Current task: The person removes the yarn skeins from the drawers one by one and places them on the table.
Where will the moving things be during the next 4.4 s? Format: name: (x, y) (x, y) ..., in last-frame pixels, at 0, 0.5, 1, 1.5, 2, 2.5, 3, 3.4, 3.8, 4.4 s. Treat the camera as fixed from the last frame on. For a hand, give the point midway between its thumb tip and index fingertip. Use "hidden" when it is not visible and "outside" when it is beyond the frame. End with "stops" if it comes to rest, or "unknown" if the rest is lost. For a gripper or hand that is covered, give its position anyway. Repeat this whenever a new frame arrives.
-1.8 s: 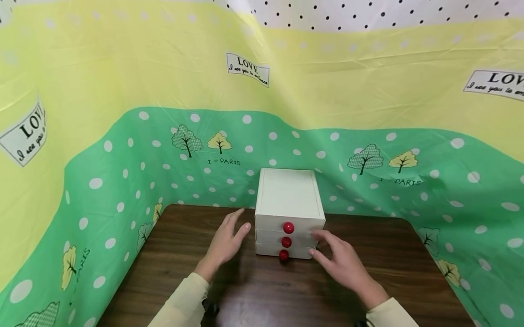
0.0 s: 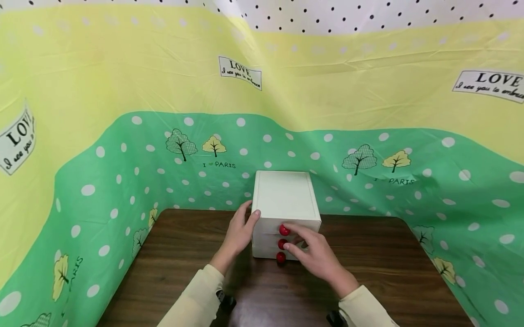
top white drawer with red knob: (285, 228) (285, 228) (284, 230) (285, 235) (285, 241) (285, 248) (286, 255) (286, 261) (286, 267) (287, 269)
right hand: (291, 237) (290, 233) (291, 234) (291, 241) (291, 249) (290, 257) (292, 265) (292, 273) (291, 279) (292, 281)

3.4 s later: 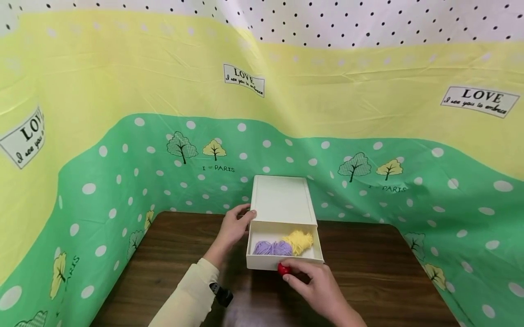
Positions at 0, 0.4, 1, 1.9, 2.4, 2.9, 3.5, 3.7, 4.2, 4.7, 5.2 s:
purple yarn skein: (273, 248) (273, 248) (273, 248) (273, 248) (273, 248) (273, 248) (272, 248) (271, 248) (272, 244) (287, 234) (313, 221)
right hand: (290, 273) (289, 280) (290, 282) (298, 268) (293, 254) (287, 252) (285, 256) (287, 255) (291, 246) (307, 235) (335, 221)

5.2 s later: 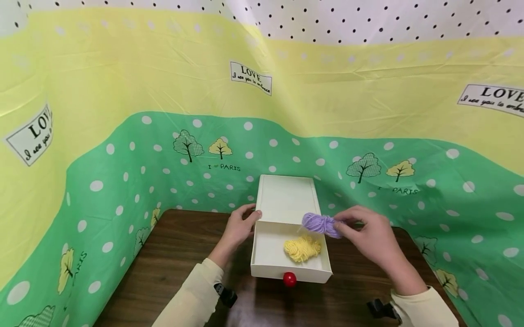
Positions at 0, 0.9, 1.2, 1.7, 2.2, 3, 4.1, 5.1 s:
purple yarn skein: (321, 225) (342, 237) (343, 247) (342, 258) (342, 263) (344, 272) stops
right hand: (343, 224) (362, 236) (361, 247) (360, 258) (362, 267) (360, 258) (335, 238) (314, 242)

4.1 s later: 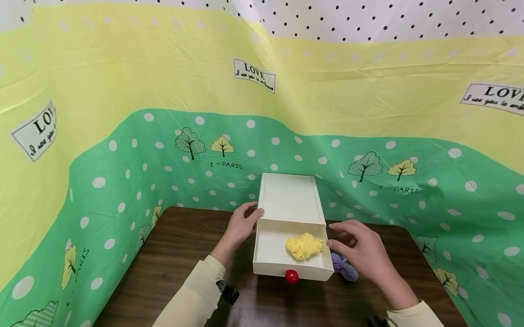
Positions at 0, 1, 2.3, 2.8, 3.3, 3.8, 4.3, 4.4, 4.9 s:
yellow yarn skein: (305, 246) (305, 246) (299, 248) (299, 245) (306, 237) (325, 233) (345, 235) (348, 237) (360, 251)
right hand: (337, 236) (316, 240) (302, 253) (301, 249) (307, 239) (328, 231) (348, 231) (351, 231) (363, 246)

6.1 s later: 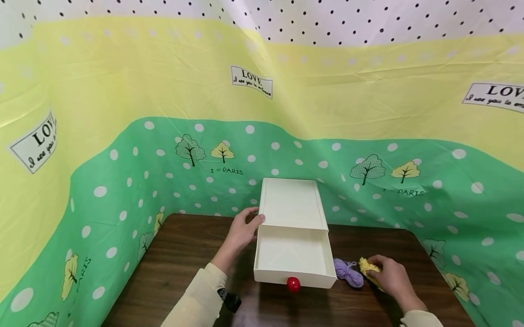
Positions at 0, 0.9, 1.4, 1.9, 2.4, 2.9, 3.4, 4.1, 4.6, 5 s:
right hand: (376, 268) (374, 257) (356, 247) (343, 249) (326, 262) (307, 280) (300, 295) (299, 295) (299, 289) (299, 283)

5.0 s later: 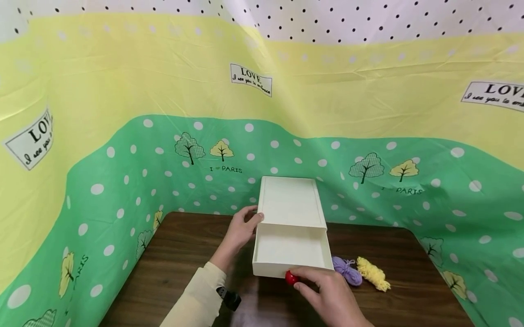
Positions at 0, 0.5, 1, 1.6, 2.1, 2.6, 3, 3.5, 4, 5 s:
top white drawer with red knob: (292, 271) (292, 261) (291, 252) (290, 237) stops
middle white drawer with red knob: hidden hidden hidden (288, 249) (288, 249) (288, 249) (288, 249) (288, 249) (288, 248) (290, 260)
right hand: (298, 282) (299, 270) (300, 258) (299, 244) (299, 239) (300, 239) (303, 248) (300, 256) (296, 255) (297, 269)

